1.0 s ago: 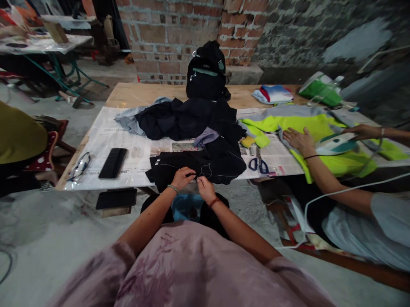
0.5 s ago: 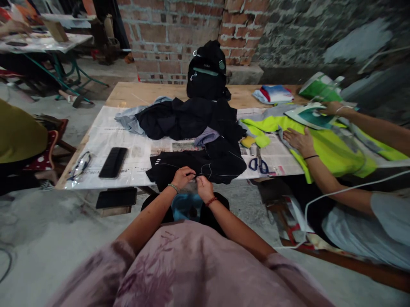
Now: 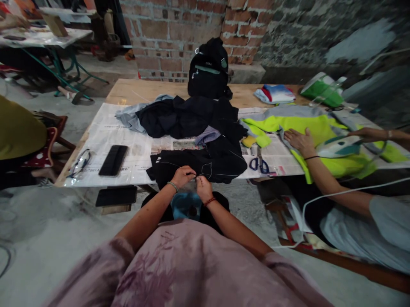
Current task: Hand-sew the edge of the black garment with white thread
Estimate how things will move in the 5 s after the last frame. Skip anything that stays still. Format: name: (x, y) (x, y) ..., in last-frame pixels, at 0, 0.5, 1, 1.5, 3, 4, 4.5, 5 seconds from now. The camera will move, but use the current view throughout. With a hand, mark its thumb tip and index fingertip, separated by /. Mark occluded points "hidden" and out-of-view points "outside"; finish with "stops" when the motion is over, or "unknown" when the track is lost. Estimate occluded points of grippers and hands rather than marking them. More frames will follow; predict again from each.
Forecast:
sewing needle with white thread: (195, 178) (196, 178) (196, 178) (196, 177) (195, 178) (211, 183) (208, 170) (207, 195)
right hand: (198, 177)/(195, 180) (198, 179)/(195, 181) (198, 180)/(195, 181) (197, 178)/(195, 179) (197, 177)/(196, 183) (214, 186)/(210, 187) (209, 170)/(211, 174) (210, 203)/(207, 201)

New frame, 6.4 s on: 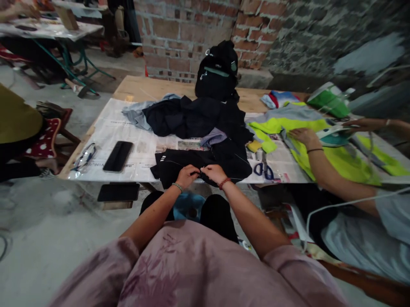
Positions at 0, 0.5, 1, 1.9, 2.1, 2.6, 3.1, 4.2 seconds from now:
sewing needle with white thread: (201, 171) (201, 172) (201, 172) (202, 172) (200, 172) (203, 171) (202, 172) (201, 154)

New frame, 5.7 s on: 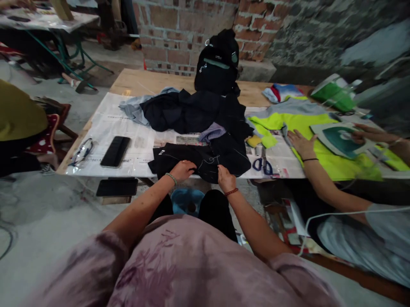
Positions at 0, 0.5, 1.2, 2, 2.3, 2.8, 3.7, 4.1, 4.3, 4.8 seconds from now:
sewing needle with white thread: (218, 165) (217, 166) (218, 166) (215, 165) (202, 171) (198, 175) (194, 168) (193, 164) stops
left hand: (192, 171)/(196, 170) (149, 171)/(153, 172) (191, 176)/(193, 174) (187, 180)/(190, 179) (187, 179)/(190, 178) (189, 179)/(191, 179) (190, 176)/(191, 177) (190, 172)/(191, 172) stops
right hand: (219, 169)/(217, 165) (218, 170)/(216, 166) (218, 171)/(216, 167) (218, 171)/(214, 164) (203, 173)/(198, 172) (200, 176)/(197, 176) (196, 170)/(193, 168) (193, 163)/(193, 167) stops

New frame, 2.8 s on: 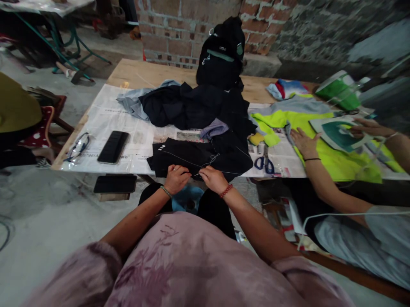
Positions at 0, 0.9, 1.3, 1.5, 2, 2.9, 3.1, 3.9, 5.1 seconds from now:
sewing needle with white thread: (199, 173) (194, 166) (194, 162) (193, 162) (192, 162) (193, 163) (192, 165) (193, 172) (192, 171)
left hand: (189, 177)/(192, 177) (190, 173)/(192, 175) (190, 169)/(192, 170) stops
right hand: (201, 174)/(198, 174) (196, 168)/(193, 166) (194, 160)/(194, 165) (194, 160)/(193, 164) (193, 161)/(192, 166) (194, 162)/(195, 167) (193, 163)/(195, 169) (192, 171)/(193, 175) (191, 169)/(193, 177)

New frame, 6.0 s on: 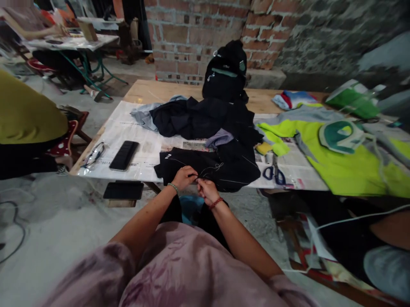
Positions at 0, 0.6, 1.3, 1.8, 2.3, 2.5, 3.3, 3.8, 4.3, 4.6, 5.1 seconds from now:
right hand: (197, 177)/(198, 183) (197, 179)/(200, 183) (197, 182)/(199, 188) (200, 183)/(200, 188) (199, 184)/(200, 192) (200, 185)/(201, 193) (200, 183)/(201, 191) (199, 185)/(199, 191) (200, 180)/(200, 184) (199, 180)/(199, 184) (196, 185)/(197, 191)

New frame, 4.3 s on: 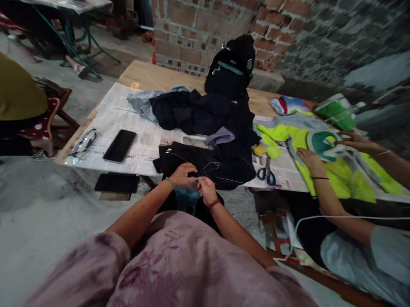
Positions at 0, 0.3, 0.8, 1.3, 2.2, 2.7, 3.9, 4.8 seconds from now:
sewing needle with white thread: (197, 178) (196, 178) (195, 182) (211, 177) (196, 164) (200, 162) (311, 129) (232, 205)
right hand: (199, 177)/(198, 181) (199, 177)/(198, 181) (195, 182)/(195, 187) (212, 177)/(211, 179) (196, 161)/(198, 163) (202, 161)/(201, 161) (305, 135)/(303, 135) (235, 204)/(235, 205)

